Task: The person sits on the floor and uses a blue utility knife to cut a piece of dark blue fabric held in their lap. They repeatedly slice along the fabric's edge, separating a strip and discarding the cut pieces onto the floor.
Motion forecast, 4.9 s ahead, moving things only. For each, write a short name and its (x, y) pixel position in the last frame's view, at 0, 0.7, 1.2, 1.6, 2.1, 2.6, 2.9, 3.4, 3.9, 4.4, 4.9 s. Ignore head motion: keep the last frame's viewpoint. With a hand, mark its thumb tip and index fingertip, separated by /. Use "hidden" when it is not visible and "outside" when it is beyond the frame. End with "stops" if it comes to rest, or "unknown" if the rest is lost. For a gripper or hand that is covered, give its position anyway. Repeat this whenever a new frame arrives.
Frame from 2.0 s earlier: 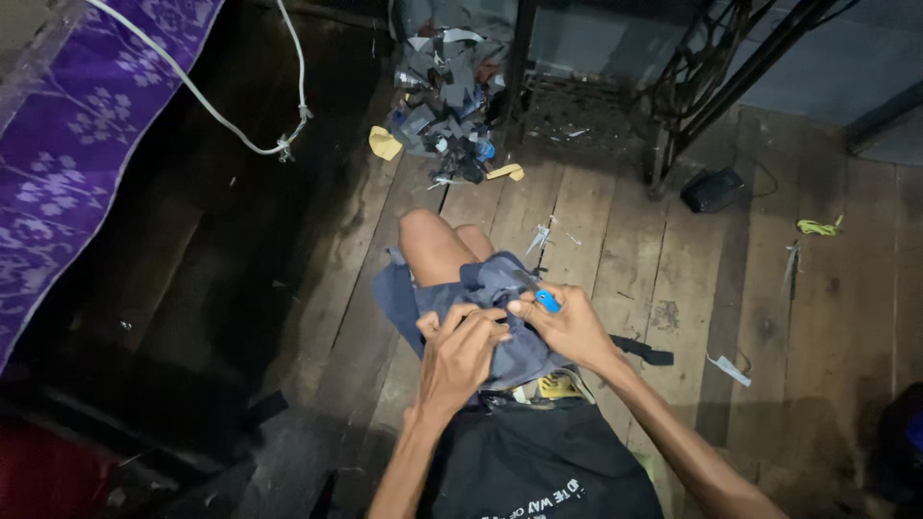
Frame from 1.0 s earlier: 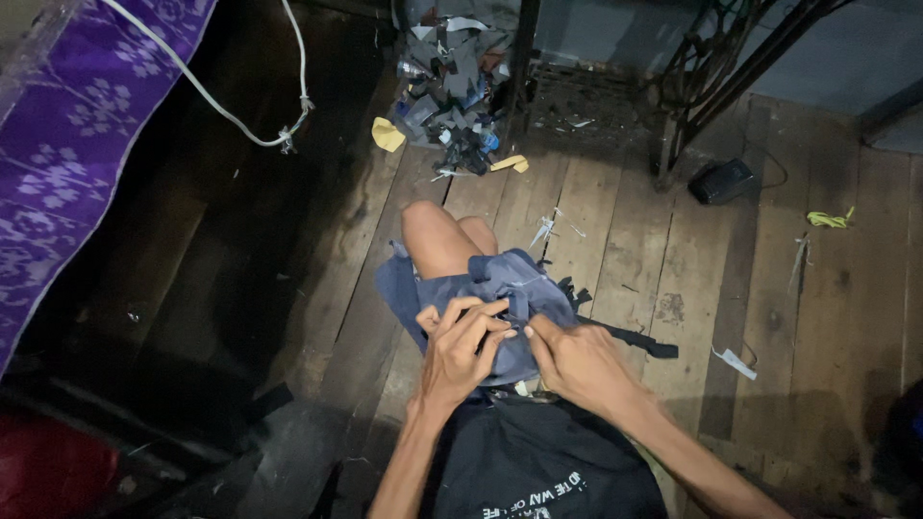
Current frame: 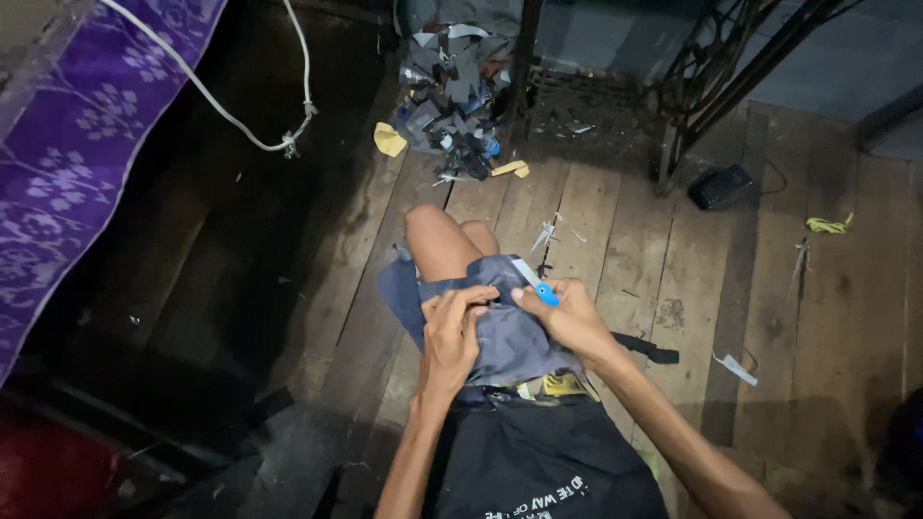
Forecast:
blue utility knife: (539, 287) (538, 288) (556, 295) (555, 294) (553, 334) (536, 322) (530, 314) stops
left hand: (490, 304)/(499, 304) (512, 327)/(506, 329) (512, 326)/(519, 335) (499, 312)/(496, 315) (495, 310)/(495, 315) (494, 316)/(494, 302) (493, 301)/(481, 307) (496, 302)/(488, 308) stops
right hand: (514, 301)/(527, 319) (506, 301)/(529, 317) (522, 299)/(548, 319) (550, 301)/(539, 321) (536, 328)/(539, 349) (531, 319)/(525, 333) (525, 311)/(523, 326) (525, 313)/(540, 334) stops

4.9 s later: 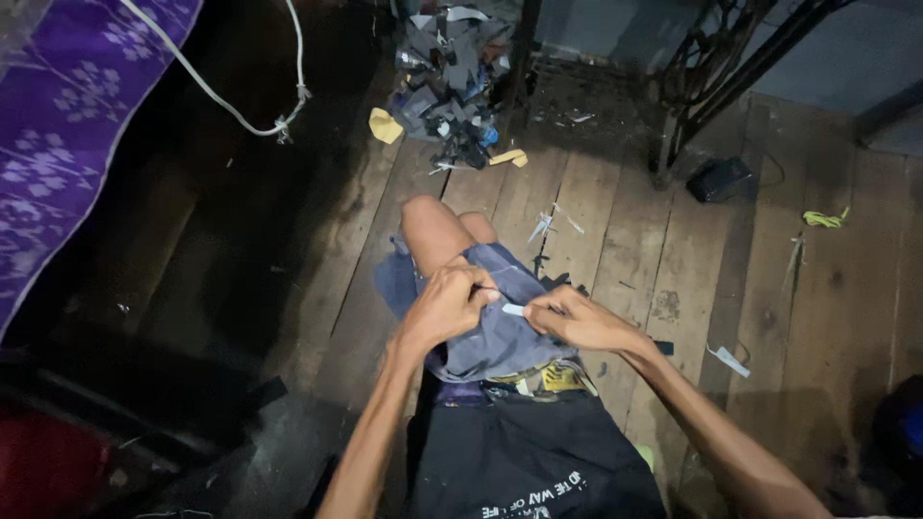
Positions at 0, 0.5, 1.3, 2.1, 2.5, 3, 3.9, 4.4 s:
left hand: (498, 292)/(490, 298) (494, 294)/(490, 295) (497, 311)/(493, 302) (501, 317)/(493, 304) (502, 319)/(502, 301) (502, 318)/(506, 305) (516, 328)/(513, 321) (512, 321)/(505, 320)

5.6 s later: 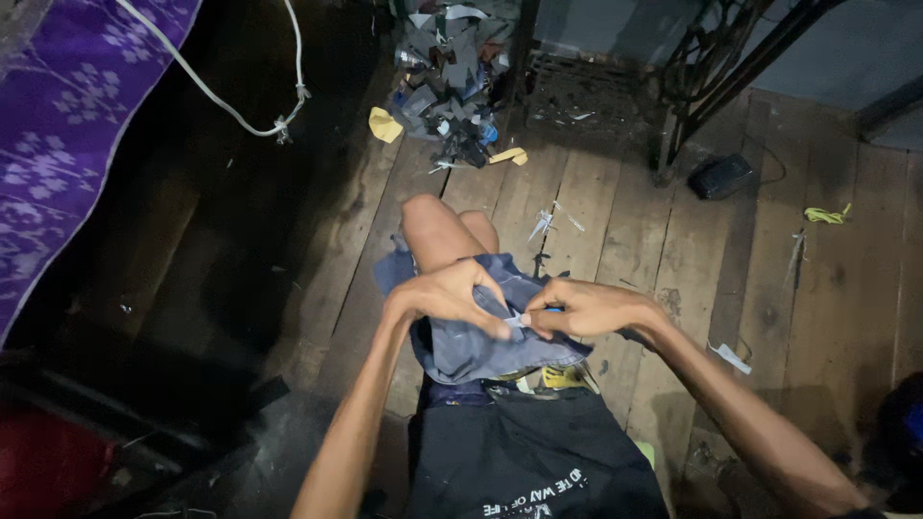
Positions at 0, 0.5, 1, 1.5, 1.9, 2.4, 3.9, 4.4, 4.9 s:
blue utility knife: (538, 314) (535, 323) (525, 321) (539, 329) (541, 335) (545, 339) (542, 294) (554, 294) (550, 284)
dark blue fabric: (485, 323) (486, 324) (485, 324) (486, 324) (487, 325) (486, 324) (486, 309) (481, 293) (481, 291)
left hand: (510, 330)/(508, 319) (507, 350)/(503, 327) (510, 349)/(506, 325) (512, 349)/(506, 327) (513, 348)/(509, 326) (509, 347)/(506, 327) (490, 315)/(509, 318) (528, 340)/(504, 339) (518, 331)/(508, 316)
right hand: (527, 323)/(556, 342) (528, 330)/(553, 349) (528, 321)/(547, 348) (527, 329)/(552, 353) (530, 333)/(555, 355) (530, 342)/(557, 362) (517, 303)/(533, 321) (518, 304)/(524, 310) (522, 303)/(537, 304)

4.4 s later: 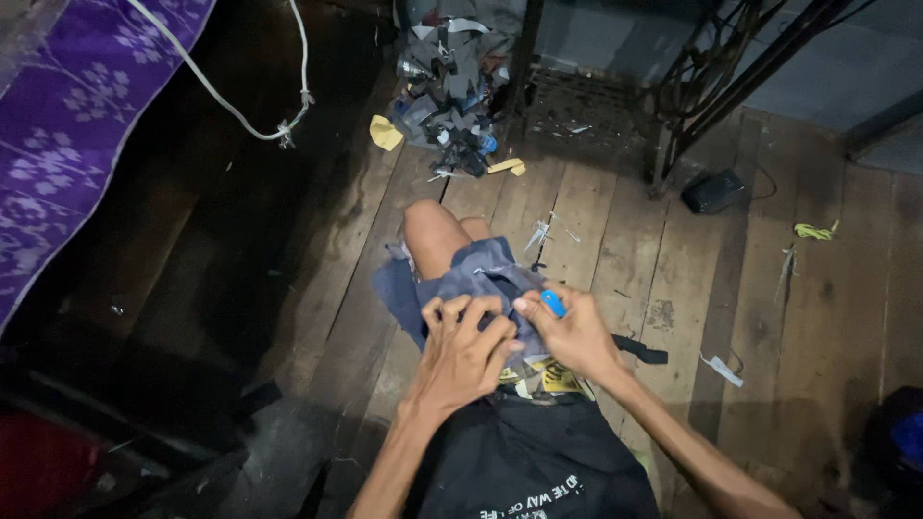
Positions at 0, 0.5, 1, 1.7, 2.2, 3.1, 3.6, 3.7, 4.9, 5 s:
blue utility knife: (549, 300) (546, 290) (548, 297) (555, 328) (545, 332) (544, 340) (541, 335) (540, 335) (547, 338) (555, 335)
left hand: (524, 343)/(501, 342) (514, 335)/(505, 320) (510, 342)/(519, 335) (519, 337)/(512, 339) (515, 336)/(521, 337) (498, 338)/(515, 343) (504, 341)/(514, 346) stops
right hand: (515, 308)/(520, 315) (518, 308)/(533, 309) (522, 299)/(528, 298) (564, 332)/(564, 346) (552, 340)/(565, 349) (553, 357)/(565, 365) (549, 349)/(560, 360) (550, 349)/(560, 360) (554, 355)/(568, 371) (561, 350)/(570, 367)

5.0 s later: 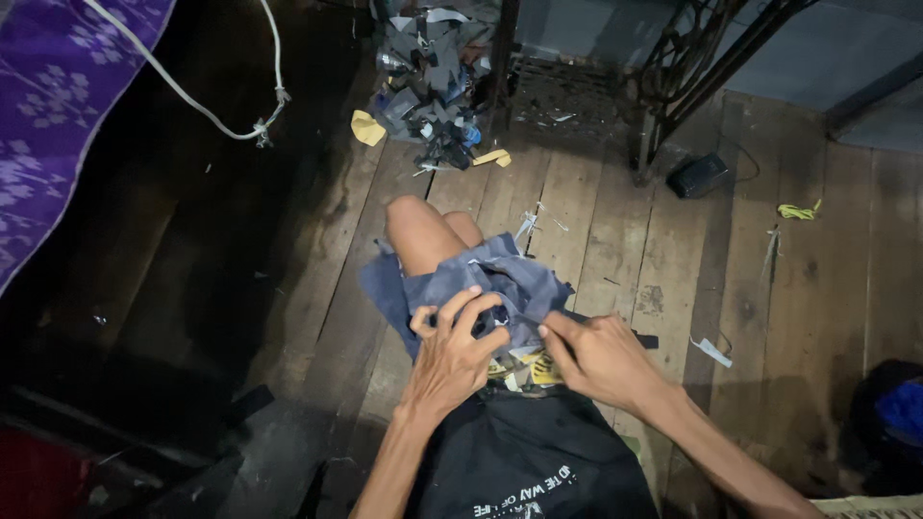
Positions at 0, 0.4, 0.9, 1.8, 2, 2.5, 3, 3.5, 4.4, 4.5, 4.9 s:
blue utility knife: (539, 327) (530, 330) (527, 331) (568, 330) (557, 304) (545, 295) (551, 289) (537, 300) (558, 314) (556, 313) (557, 305)
left hand: (488, 340)/(501, 344) (492, 337)/(498, 348) (492, 340)/(503, 347) (498, 340)/(507, 343) (504, 334)/(502, 336) (504, 339)/(509, 344) (520, 324)/(507, 322) (515, 339)/(516, 351) (500, 326)/(501, 317) (499, 325)/(496, 321) (497, 330)/(492, 332)
right hand: (546, 342)/(555, 359) (538, 342)/(554, 355) (533, 348)/(554, 359) (553, 335)/(551, 339) (524, 313)/(526, 305) (512, 299)/(523, 310) (523, 293)/(560, 313) (514, 303)/(525, 306) (520, 334)/(527, 313) (520, 331)/(531, 316) (521, 303)/(547, 319)

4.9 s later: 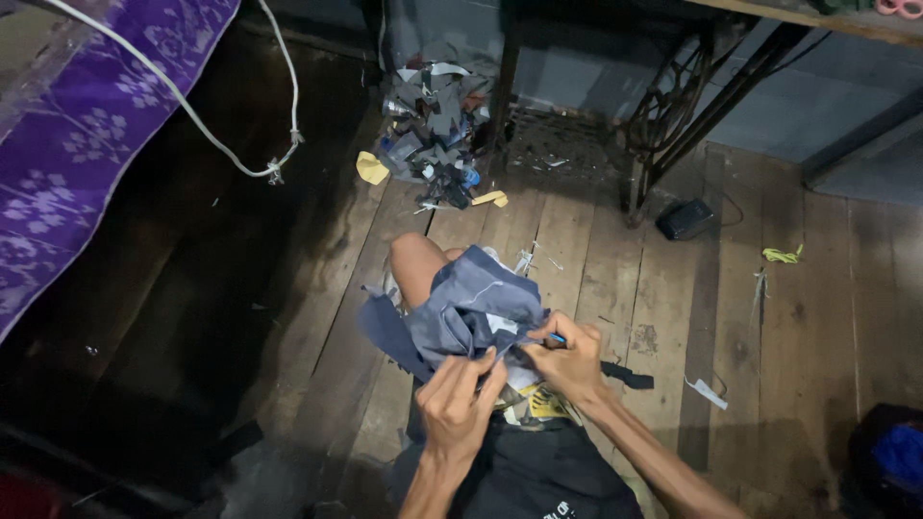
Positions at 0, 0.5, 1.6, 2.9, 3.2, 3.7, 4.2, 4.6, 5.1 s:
blue utility knife: (555, 339) (553, 339) (542, 318) (498, 352) (506, 347) (519, 340) (532, 333) (524, 333) (532, 318)
dark blue fabric: (467, 311) (474, 321) (464, 333) (463, 327) (457, 330) stops
left hand: (500, 360)/(496, 362) (489, 349)/(432, 301) (487, 336)/(486, 327) (485, 340)/(486, 336) (486, 345)/(489, 346) (487, 343)/(491, 350) (480, 342)/(485, 346) (492, 351)/(487, 349) (494, 336)/(496, 337)
right hand: (522, 336)/(547, 352) (518, 362)/(525, 337) (533, 329)/(525, 337) (500, 359)/(509, 367) (493, 357)/(508, 364) (492, 356)/(507, 360) (492, 334)/(500, 326) (499, 332)/(529, 358) (509, 315)/(516, 315)

